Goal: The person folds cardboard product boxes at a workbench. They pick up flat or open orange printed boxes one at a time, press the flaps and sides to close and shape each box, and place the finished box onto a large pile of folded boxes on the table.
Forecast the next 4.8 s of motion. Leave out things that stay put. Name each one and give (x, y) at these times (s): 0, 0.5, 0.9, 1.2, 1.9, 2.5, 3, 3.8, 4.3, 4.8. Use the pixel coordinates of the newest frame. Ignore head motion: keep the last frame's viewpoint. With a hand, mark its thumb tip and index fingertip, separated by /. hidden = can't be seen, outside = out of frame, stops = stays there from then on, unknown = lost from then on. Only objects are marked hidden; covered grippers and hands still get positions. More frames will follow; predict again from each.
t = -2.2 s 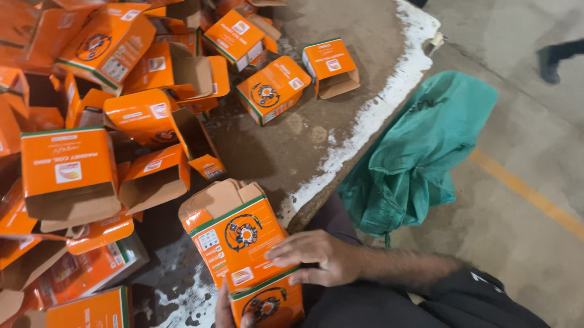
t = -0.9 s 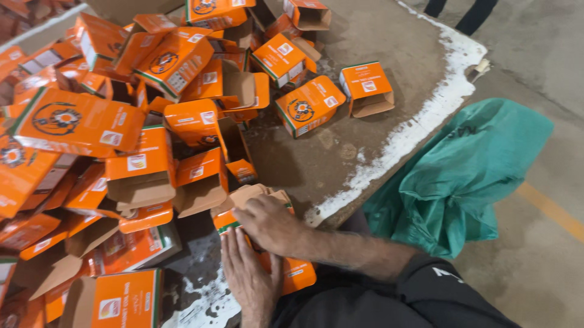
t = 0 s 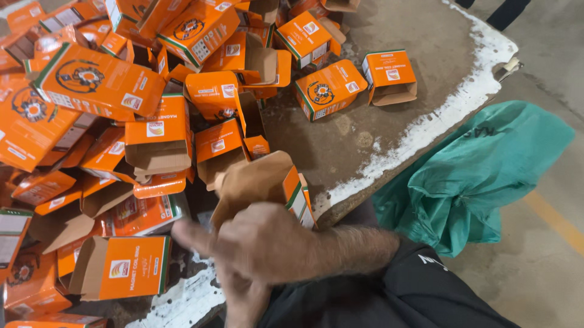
orange printed cardboard box: (265, 205) (287, 252) (328, 246) (336, 252) (341, 258) (352, 264) (359, 293) (356, 290) (344, 279) (221, 224)
orange printed cardboard box: hidden (339, 195) (339, 195) (339, 195) (339, 195) (339, 195) (339, 195) (339, 195) (339, 195) (317, 235)
left hand: (273, 258)/(239, 229) (284, 268)/(244, 242) (338, 266)/(286, 225) (342, 268)/(313, 242) (341, 265)/(283, 225) (340, 263)/(299, 228) (352, 301)/(322, 257) (345, 292)/(317, 255) (333, 291)/(304, 253) (282, 242)/(242, 222)
right hand: (219, 254)/(187, 223) (313, 252)/(313, 188) (359, 242)/(337, 196) (370, 241)/(361, 232) (357, 266)/(356, 248) (367, 282)/(355, 266) (380, 289)/(364, 270) (382, 310)/(356, 277) (380, 275)/(365, 254) (333, 214)/(323, 195)

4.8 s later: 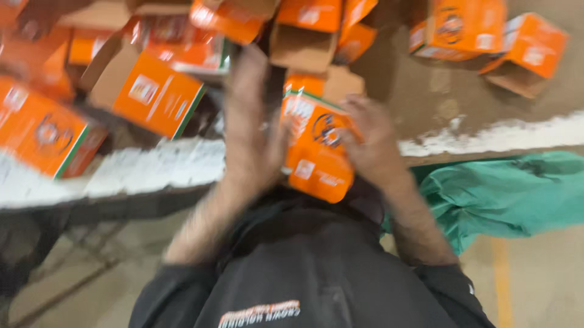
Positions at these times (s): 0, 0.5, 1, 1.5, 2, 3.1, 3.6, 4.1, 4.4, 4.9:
orange printed cardboard box: (224, 69) outside stops
orange printed cardboard box: (319, 141) (320, 129) (325, 128) (309, 151) (320, 170) (331, 188) (332, 191) (350, 192) (353, 193) (354, 202)
left hand: (285, 124)/(255, 76) (332, 148)/(306, 98) (303, 140)/(291, 108) (314, 165)/(277, 103) (323, 195)/(294, 126) (336, 204)/(308, 123) (336, 186)/(313, 123) (330, 211)/(320, 152) (337, 212)/(321, 151) (339, 222)/(327, 161)
right hand: (344, 133)/(347, 108) (317, 100)/(330, 64) (319, 125)/(358, 84) (490, 182)/(574, 113) (370, 168)/(369, 119) (342, 196)/(340, 166) (339, 192)/(337, 167) (367, 185)/(367, 165) (362, 187)/(359, 169) (370, 189)/(363, 175)

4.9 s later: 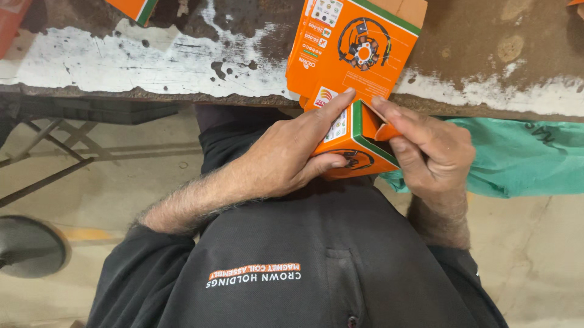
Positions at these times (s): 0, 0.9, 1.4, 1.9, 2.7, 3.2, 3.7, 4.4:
orange printed cardboard box: (358, 141) outside stops
orange printed cardboard box: (356, 46) (322, 143) (307, 109) (305, 122) (299, 95) hidden hidden hidden
orange printed cardboard box: hidden (392, 50) (392, 50) (392, 50) (392, 50) (392, 50) (363, 67) (413, 57)
left hand: (344, 165)/(345, 89) (307, 119)/(305, 58) (296, 105)/(293, 36) (298, 115)/(293, 50) (289, 93)/(283, 7) (350, 13)/outside (355, 101)/(344, 20) (315, 86)/(307, 48)
right hand: (388, 134)/(387, 115) (357, 156)/(365, 109) (501, 114)/(502, 41) outside (439, 53)/(456, 21) outside/(583, 84) (370, 50)/(385, 4) (323, 93)/(370, 23)

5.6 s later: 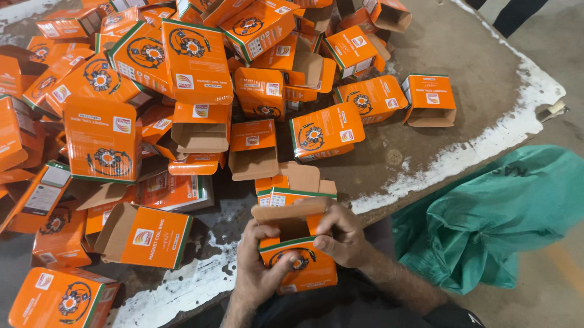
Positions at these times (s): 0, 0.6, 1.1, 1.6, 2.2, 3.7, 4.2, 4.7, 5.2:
orange printed cardboard box: (297, 251) (300, 267) (307, 276) (317, 275) (296, 270) (105, 162) stops
orange printed cardboard box: (301, 187) (301, 187) (301, 187) (301, 187) (301, 187) (320, 208) (341, 232) (329, 233) (327, 231)
left hand: (297, 255)/(275, 232) (297, 268)/(252, 218) (297, 264)/(270, 223) (303, 289)/(274, 242) (309, 273)/(274, 226) (321, 233)/(298, 201) (323, 243)/(300, 212) (320, 245)/(292, 212) (319, 244)/(292, 212)
right hand: (316, 240)/(324, 232) (302, 266)/(292, 246) (309, 273)/(298, 252) (333, 261)/(321, 246) (332, 264)/(312, 240) (388, 250)/(350, 208) (564, 275)/(480, 275) (471, 238)/(393, 241) (444, 208)/(371, 220)

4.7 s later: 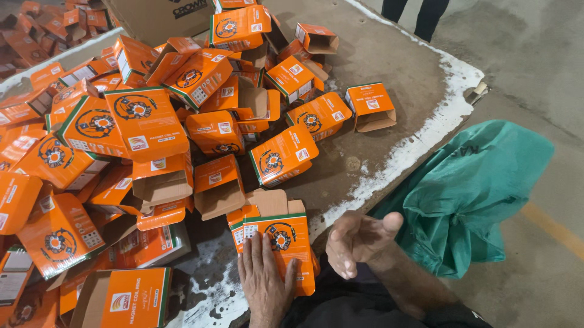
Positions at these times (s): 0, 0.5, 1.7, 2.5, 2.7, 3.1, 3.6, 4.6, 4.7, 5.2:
orange printed cardboard box: (278, 244) (278, 243) (271, 232) (273, 265) (277, 275) (270, 283) (289, 294) (292, 300) (291, 301) (285, 282)
left hand: (295, 260)/(262, 235) (294, 259)/(262, 235) (268, 277)/(256, 258) (280, 289)/(233, 252) (281, 290)/(251, 268) (265, 286)/(212, 254) (281, 294)/(241, 254) (277, 303)/(241, 266) (276, 302)/(243, 266) (272, 285)/(245, 255)
right hand: (403, 218)/(337, 237) (380, 198)/(319, 223) (243, 276)/(214, 253) (290, 253)/(277, 224) (289, 261)/(281, 255) (293, 287)/(293, 263) (293, 292)/(276, 275) (299, 292)/(280, 276) (299, 302)/(276, 275) (303, 272)/(287, 252)

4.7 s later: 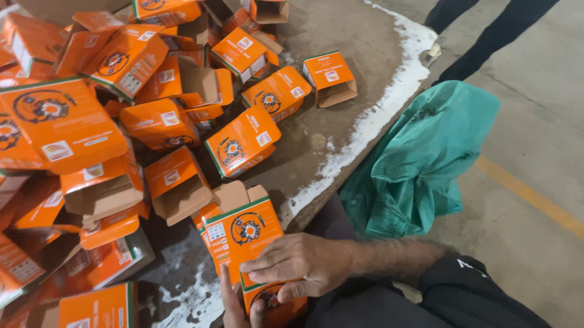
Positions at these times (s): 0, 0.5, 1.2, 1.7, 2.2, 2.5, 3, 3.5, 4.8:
orange printed cardboard box: (274, 296) (266, 280) (98, 164) (180, 265) stops
orange printed cardboard box: (243, 230) (243, 230) (246, 228) (239, 221) (247, 250) (263, 250) (264, 264) (277, 287) (270, 289)
left hand: (258, 298)/(219, 267) (252, 284)/(218, 257) (262, 241)/(222, 224) (237, 261)/(208, 239) (251, 263)/(201, 241) (271, 262)/(239, 240) (250, 264)/(186, 239) (264, 283)/(217, 255) (254, 288)/(215, 262)
right hand: (281, 299)/(254, 277) (282, 268)/(262, 250) (241, 228)/(229, 204) (196, 275)/(167, 250) (256, 236)/(247, 188) (272, 233)/(267, 227) (276, 273)/(281, 253) (277, 289)/(261, 275) (286, 285)/(258, 262)

